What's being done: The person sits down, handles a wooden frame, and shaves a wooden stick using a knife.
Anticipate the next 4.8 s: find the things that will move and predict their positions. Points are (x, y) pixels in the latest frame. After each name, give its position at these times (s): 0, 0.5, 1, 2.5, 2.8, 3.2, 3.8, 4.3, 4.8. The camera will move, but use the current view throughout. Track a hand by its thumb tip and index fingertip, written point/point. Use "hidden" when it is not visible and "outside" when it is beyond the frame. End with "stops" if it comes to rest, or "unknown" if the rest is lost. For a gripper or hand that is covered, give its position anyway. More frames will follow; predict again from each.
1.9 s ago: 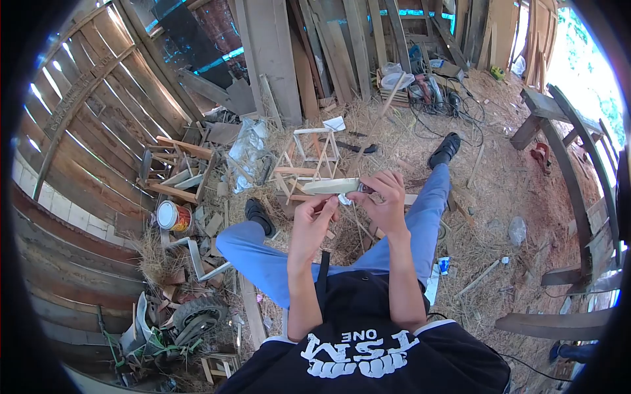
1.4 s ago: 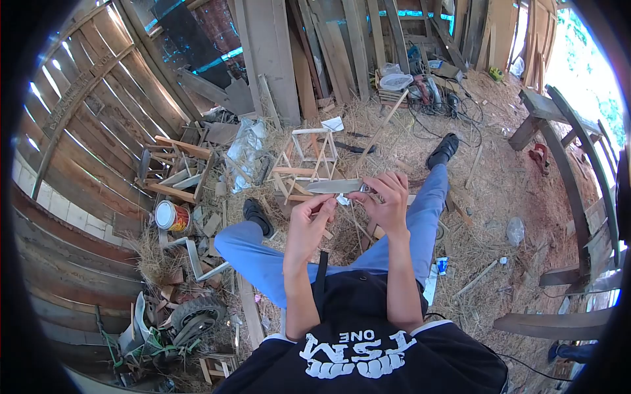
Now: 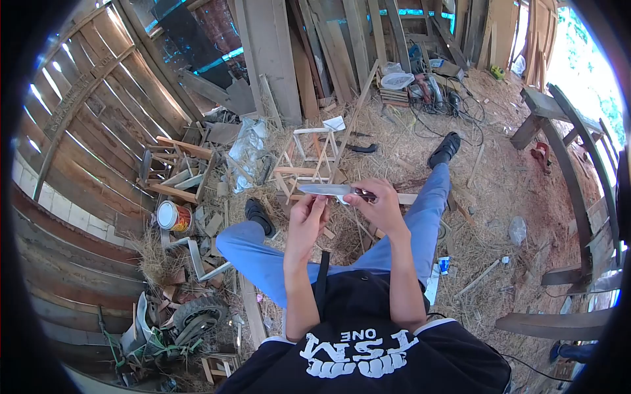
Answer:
knife with shiny blade and dark handle: (337, 190) (349, 185) (416, 162) (333, 198) (336, 197) (344, 194) (359, 188) (363, 180) (351, 186)
long thin wooden stick: (337, 163) (352, 164) (289, 166) (348, 168) (350, 171) (354, 173) (352, 169) (335, 168) (321, 164)
left hand: (323, 195)/(332, 196) (336, 198)/(346, 200) (288, 195)/(295, 198) (329, 205)/(335, 199) (334, 204)/(338, 198) (335, 206)/(340, 206) (330, 204)/(333, 197) (316, 204)/(320, 194) (315, 196)/(323, 193)
right hand: (346, 199)/(354, 187) (355, 200)/(367, 184) (421, 174)/(430, 171) (338, 213)/(351, 193) (339, 211)/(358, 192) (346, 207)/(368, 190) (359, 198)/(382, 188) (362, 189)/(381, 186) (353, 196)/(372, 189)

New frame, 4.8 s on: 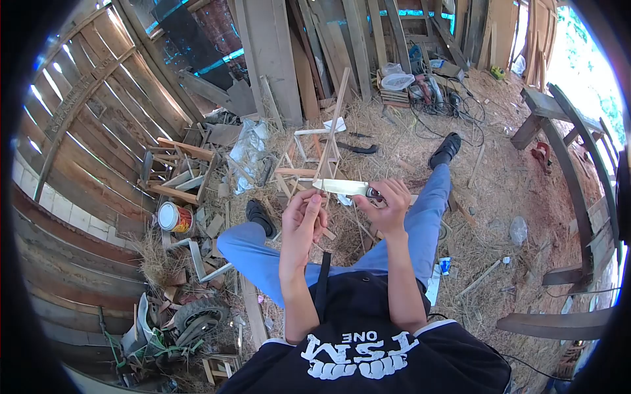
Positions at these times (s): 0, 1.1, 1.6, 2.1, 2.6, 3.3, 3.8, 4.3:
knife with shiny blade and dark handle: (352, 187) (445, 165) (347, 189) (331, 193) (333, 191) (430, 150) (346, 169) (344, 175)
long thin wooden stick: (321, 165) (272, 174) (304, 168) (336, 175) (340, 178) (270, 184) (298, 179) (311, 179)
left hand: (316, 197)/(324, 194) (262, 208)/(270, 215) (299, 198)/(303, 192) (322, 207)/(330, 202) (324, 207)/(331, 199) (267, 208)/(274, 199) (294, 199)/(303, 185) (304, 198)/(311, 186)
right hand: (353, 197)/(372, 190) (439, 171)/(447, 178) (352, 201)/(367, 191) (340, 206)/(349, 189) (338, 203)/(356, 186) (426, 162)/(427, 167) (355, 178)/(345, 191) (354, 175)/(340, 190)

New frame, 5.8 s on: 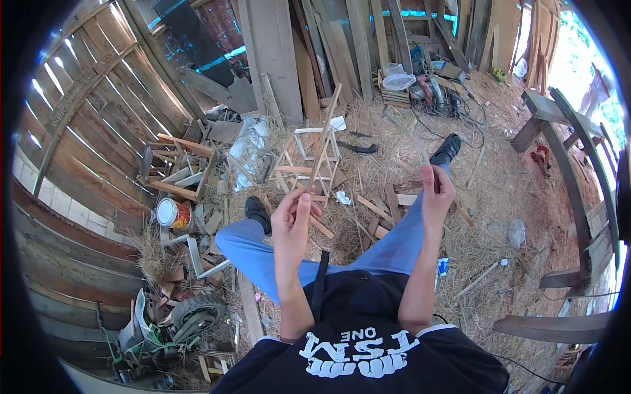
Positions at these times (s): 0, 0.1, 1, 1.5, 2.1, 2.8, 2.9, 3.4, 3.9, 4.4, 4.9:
knife with shiny blade and dark handle: (428, 164) (418, 167) (318, 201) (346, 181) (323, 195) (334, 192) (334, 192) (409, 161) (357, 173) (323, 196) (324, 192)
long thin wooden stick: (314, 172) (318, 171) (333, 175) (335, 173) (336, 175) (339, 181) (339, 180) (312, 175) (323, 173) (333, 175) (333, 175)
left hand: (308, 198)/(315, 189) (311, 197)/(317, 185) (319, 203)/(328, 201) (321, 203)/(328, 195) (321, 201)/(329, 197) (327, 201)/(334, 198) (329, 200)/(335, 199) (303, 204)/(310, 195) (318, 198)/(320, 179) (321, 201)/(324, 189) (322, 202)/(324, 194)
right hand: (423, 167)/(425, 171) (413, 168)/(415, 170) (328, 215)/(338, 197) (350, 196)/(362, 181) (331, 210)/(341, 192) (343, 206)/(354, 189) (343, 204)/(354, 186) (414, 171)/(417, 171) (362, 187)/(370, 175) (336, 206)/(340, 186) (333, 206)/(343, 184)

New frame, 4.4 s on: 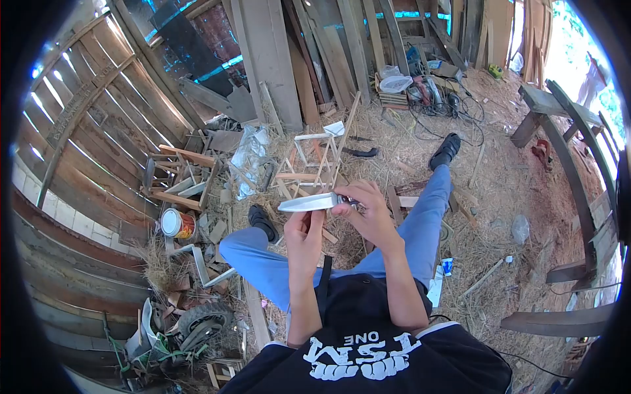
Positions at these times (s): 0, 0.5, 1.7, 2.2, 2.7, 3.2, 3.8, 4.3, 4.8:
knife with shiny blade and dark handle: (321, 202) (322, 198) (360, 178) (349, 182) (333, 188) (328, 191) (354, 179) (337, 189) (327, 193)
long thin wooden stick: (330, 181) (330, 181) (338, 187) (328, 186) (315, 182) (330, 184) (326, 188) (314, 182) (333, 190)
left hand: (319, 207)/(322, 195) (320, 208)/(322, 200) (333, 206)/(334, 194) (326, 206)/(324, 195) (314, 201)/(318, 193) (326, 205)/(328, 199) (318, 208)/(321, 201) (311, 205)/(312, 194) (327, 207)/(333, 206)
right hand: (334, 211)/(338, 192) (332, 211)/(341, 190) (365, 190)/(378, 178) (356, 194)/(369, 179) (340, 202)/(352, 185) (337, 206)/(348, 187) (360, 193)/(372, 182) (345, 202)/(358, 188) (337, 206)/(349, 187)

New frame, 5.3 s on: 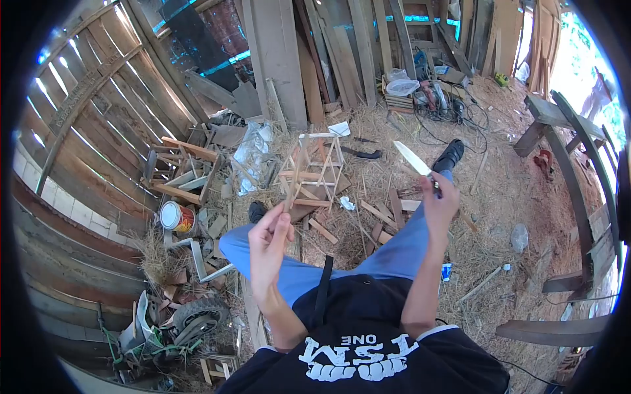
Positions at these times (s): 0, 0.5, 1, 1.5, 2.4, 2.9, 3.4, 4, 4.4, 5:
knife with shiny blade and dark handle: (421, 167) (347, 191) (338, 190) (345, 187) (340, 189) (329, 194) (337, 195) (342, 192) (333, 198) (339, 194)
long thin wooden stick: (291, 195) (312, 185) (343, 194) (341, 195) (327, 196) (332, 200) (335, 201) (327, 198) (333, 203) (333, 202)
left hand: (288, 212)/(291, 200) (316, 204)/(324, 198) (341, 212)/(343, 198) (333, 213)/(331, 199) (324, 202)/(330, 202) (334, 207)/(341, 203) (337, 208)/(340, 208) (327, 207)/(326, 197) (335, 211)/(337, 206) (335, 210)/(333, 207)
right hand: (422, 179)/(432, 176) (356, 205)/(368, 192) (345, 206)/(360, 190) (352, 201)/(367, 188) (346, 201)/(358, 188) (336, 211)/(349, 194) (346, 209)/(358, 193) stops

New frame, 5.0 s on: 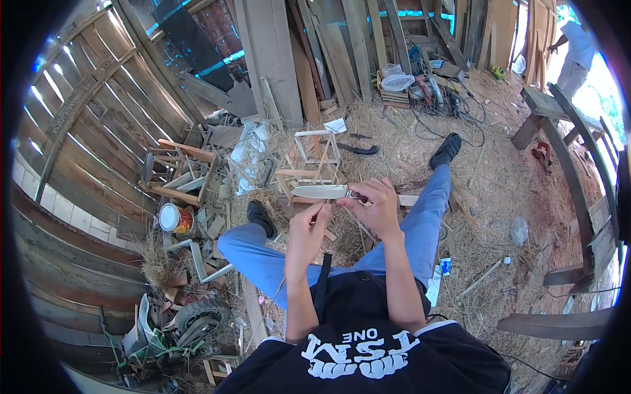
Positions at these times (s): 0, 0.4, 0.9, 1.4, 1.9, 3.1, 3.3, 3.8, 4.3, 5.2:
knife with shiny blade and dark handle: (333, 191) (365, 172) (360, 174) (322, 195) (323, 205) (397, 160) (360, 172) (319, 200) (321, 202) (341, 189)
long thin wooden stick: (327, 199) (314, 194) (303, 191) (317, 196) (323, 198) (308, 192) (307, 190) (314, 193) (317, 199) (323, 198)
left hand: (329, 207)/(328, 204) (314, 205)/(316, 199) (302, 202)/(312, 190) (317, 202)/(328, 195) (324, 208)/(328, 200) (307, 200)/(314, 201) (305, 198)/(314, 203) (314, 202)/(314, 188) (318, 205)/(324, 199) (323, 201)/(324, 196)
right hand: (340, 203)/(353, 190) (366, 185)/(376, 179) (364, 185)/(375, 179) (331, 209)/(342, 194) (332, 218)/(342, 198) (400, 172)/(405, 173) (367, 184)/(374, 178) (337, 214)/(341, 194) (339, 215)/(341, 194) (356, 200)/(361, 184)

